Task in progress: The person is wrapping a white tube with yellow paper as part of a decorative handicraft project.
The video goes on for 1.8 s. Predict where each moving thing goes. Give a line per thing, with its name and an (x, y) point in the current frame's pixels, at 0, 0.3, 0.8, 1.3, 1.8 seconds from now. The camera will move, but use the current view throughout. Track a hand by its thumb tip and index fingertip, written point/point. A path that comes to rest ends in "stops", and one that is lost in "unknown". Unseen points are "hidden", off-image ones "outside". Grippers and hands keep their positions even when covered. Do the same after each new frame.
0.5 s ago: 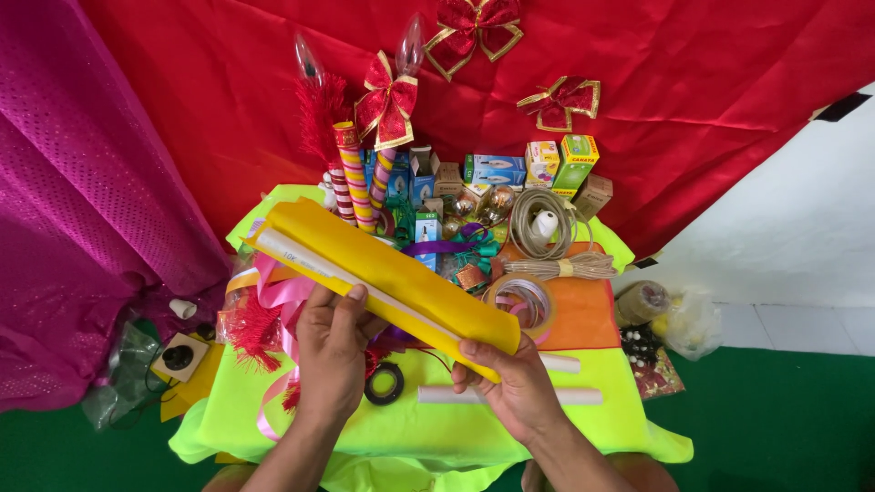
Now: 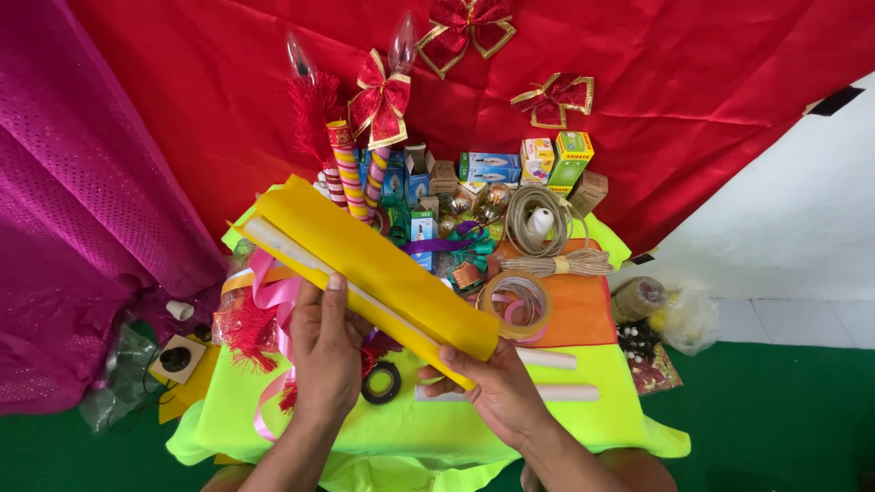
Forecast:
yellow paper with white tube: (369, 277) (340, 281) (344, 279) (347, 280) (351, 282)
roll of clear amber tape: (518, 303) (509, 303) (527, 295) (562, 298) (556, 295)
left hand: (331, 280)/(352, 268) (302, 274)/(321, 258) (310, 273)/(329, 261) stops
right hand: (450, 355)/(443, 332) (497, 320)/(496, 299) (520, 318)/(519, 286) (562, 323)/(558, 301) (546, 329)/(533, 306)

